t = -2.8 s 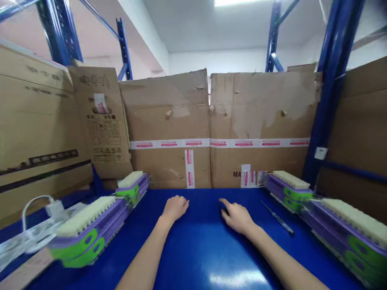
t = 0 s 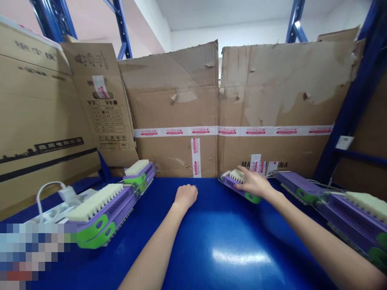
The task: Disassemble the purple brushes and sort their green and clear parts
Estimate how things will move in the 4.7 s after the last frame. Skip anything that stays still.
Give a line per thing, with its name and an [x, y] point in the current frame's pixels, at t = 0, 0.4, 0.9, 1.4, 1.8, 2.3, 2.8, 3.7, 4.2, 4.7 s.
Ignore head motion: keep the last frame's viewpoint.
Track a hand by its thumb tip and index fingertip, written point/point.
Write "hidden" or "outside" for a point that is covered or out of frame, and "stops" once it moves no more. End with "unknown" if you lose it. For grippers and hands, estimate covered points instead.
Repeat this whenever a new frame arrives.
purple brush with white bristles: [238, 184] [234, 190] [224, 200] [219, 193] [211, 188] [212, 187] [213, 184] stops
clear plastic cap: [223, 177] [219, 183] [222, 183] [224, 184] [226, 185] [219, 199] [225, 194] [232, 189] stops
green U-shaped end piece: [253, 197] [245, 205] [225, 216] [220, 216] [203, 200] hidden hidden hidden hidden [203, 175]
left hand: [196, 189]/[193, 193] [199, 187]/[196, 188] [221, 191]/[214, 181] [223, 201]/[222, 192] [204, 190]/[202, 179] [211, 190]/[210, 179] [212, 192]/[209, 180] [216, 198]/[215, 182] [215, 197]/[213, 181] [210, 193]/[213, 186]
right hand: [236, 185]/[238, 167] [228, 183]/[235, 168] [235, 181]/[233, 175] [237, 183]/[235, 179] [237, 183]/[235, 179] [224, 192]/[230, 176] [223, 201]/[223, 175] [236, 198]/[226, 174] [234, 200]/[225, 175] [236, 197]/[225, 173]

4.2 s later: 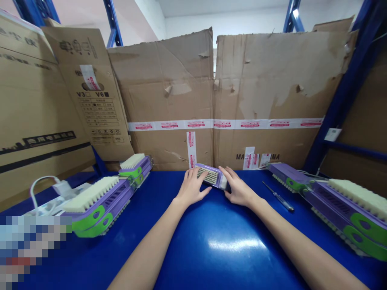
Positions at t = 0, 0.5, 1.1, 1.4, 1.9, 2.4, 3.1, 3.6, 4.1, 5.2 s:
purple brush with white bristles: [209, 176] [209, 176] [212, 178] [212, 178] [211, 178] [210, 179] [204, 183] [190, 178] [188, 180] [187, 182]
left hand: [210, 188]/[208, 173] [205, 184]/[208, 178] [203, 183]/[207, 171] [203, 183]/[206, 171] [205, 183]/[205, 170] [208, 190]/[207, 170] [212, 193]/[210, 174] [202, 189]/[200, 169] [202, 189]/[197, 169] [202, 188]/[193, 173]
right hand: [228, 190]/[219, 167] [230, 188]/[219, 165] [234, 189]/[223, 164] [234, 189]/[223, 164] [225, 189]/[224, 164] [220, 190]/[222, 164] [216, 193]/[211, 168] [219, 190]/[222, 163] [220, 189]/[223, 168] [219, 191]/[224, 168]

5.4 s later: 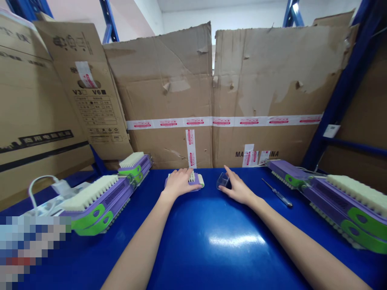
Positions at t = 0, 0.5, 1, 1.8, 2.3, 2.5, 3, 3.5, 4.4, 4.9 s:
clear plastic cap: [223, 181] [235, 177] [235, 177] [245, 174] stops
screwdriver: [278, 193] [278, 193] [278, 193] [272, 177] [269, 168] [268, 164] [230, 170] [228, 174] [219, 177] [222, 175]
left hand: [202, 186]/[192, 171] [202, 186]/[193, 173] [204, 189]/[195, 174] [204, 188]/[198, 167] [206, 182]/[199, 166] [205, 182]/[198, 166] [205, 181]/[198, 166] [209, 180]/[202, 169] [207, 169]/[206, 173] [203, 179]/[201, 168]
right hand: [220, 186]/[224, 165] [233, 177]/[241, 164] [234, 177]/[243, 164] [260, 181]/[261, 176] [261, 182]/[261, 176] [259, 174]/[255, 168] [230, 173]/[230, 173] [228, 176]/[225, 176] [219, 181]/[214, 172] [221, 178]/[218, 174]

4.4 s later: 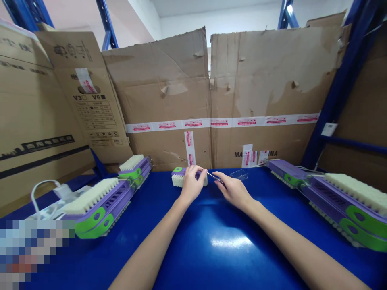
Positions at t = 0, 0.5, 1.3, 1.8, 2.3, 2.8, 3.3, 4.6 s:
screwdriver: [217, 178] [219, 176] [218, 179] [216, 180] [215, 182] [215, 182] [212, 184] [221, 186]
left hand: [206, 170]/[205, 174] [203, 180]/[200, 170] [206, 180]/[205, 173] [208, 180]/[207, 172] [208, 179]/[207, 174] [207, 179]/[208, 174] [207, 178]/[207, 173] [213, 180]/[211, 174]
right hand: [218, 182]/[213, 173] [220, 179]/[217, 175] [220, 179]/[221, 182] [217, 180]/[222, 186] [216, 184]/[217, 182] [217, 186]/[217, 181] [215, 188]/[214, 183] [223, 187]/[222, 182]

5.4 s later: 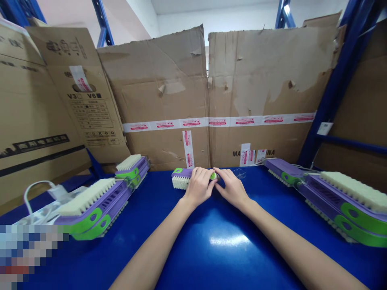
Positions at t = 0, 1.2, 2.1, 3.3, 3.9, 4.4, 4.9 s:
clear plastic cap: [239, 173] [235, 177] [234, 179] hidden [246, 178] [246, 178] [250, 174]
screwdriver: hidden [224, 192] [224, 192] [224, 192] [215, 185] [222, 183] hidden
small green and white brush insert: [213, 176] [235, 177] [232, 180] hidden [246, 179] [246, 179] [250, 175]
left hand: [215, 180]/[215, 173] [204, 178]/[202, 170] unknown
right hand: [217, 181]/[213, 169] [236, 169]/[237, 168] [236, 170]/[236, 173] [236, 176]/[243, 173] [215, 183]/[218, 176] [225, 187]/[221, 178] [236, 182]/[234, 177]

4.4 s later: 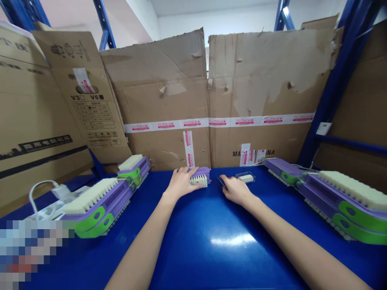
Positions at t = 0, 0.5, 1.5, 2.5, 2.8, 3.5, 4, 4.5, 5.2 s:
purple brush with white bristles: [196, 177] [196, 177] [206, 179] [217, 179] [216, 180] [217, 178] [217, 175] [220, 175] [219, 177]
green U-shaped end piece: hidden hidden [195, 173] [202, 183] [201, 182] [202, 180] [196, 172] [190, 177] [196, 180]
left hand: [202, 186]/[198, 168] [201, 186]/[196, 168] [208, 187]/[200, 170] [212, 192]/[206, 174] [208, 192]/[204, 175] [212, 187]/[202, 173] [205, 178]/[199, 168] [198, 182]/[188, 173] [205, 182]/[205, 177]
right hand: [225, 186]/[221, 178] [236, 182]/[234, 177] [223, 178]/[222, 167] [227, 174]/[225, 171] [225, 178]/[222, 172] [226, 174]/[220, 170] [228, 173]/[224, 167] stops

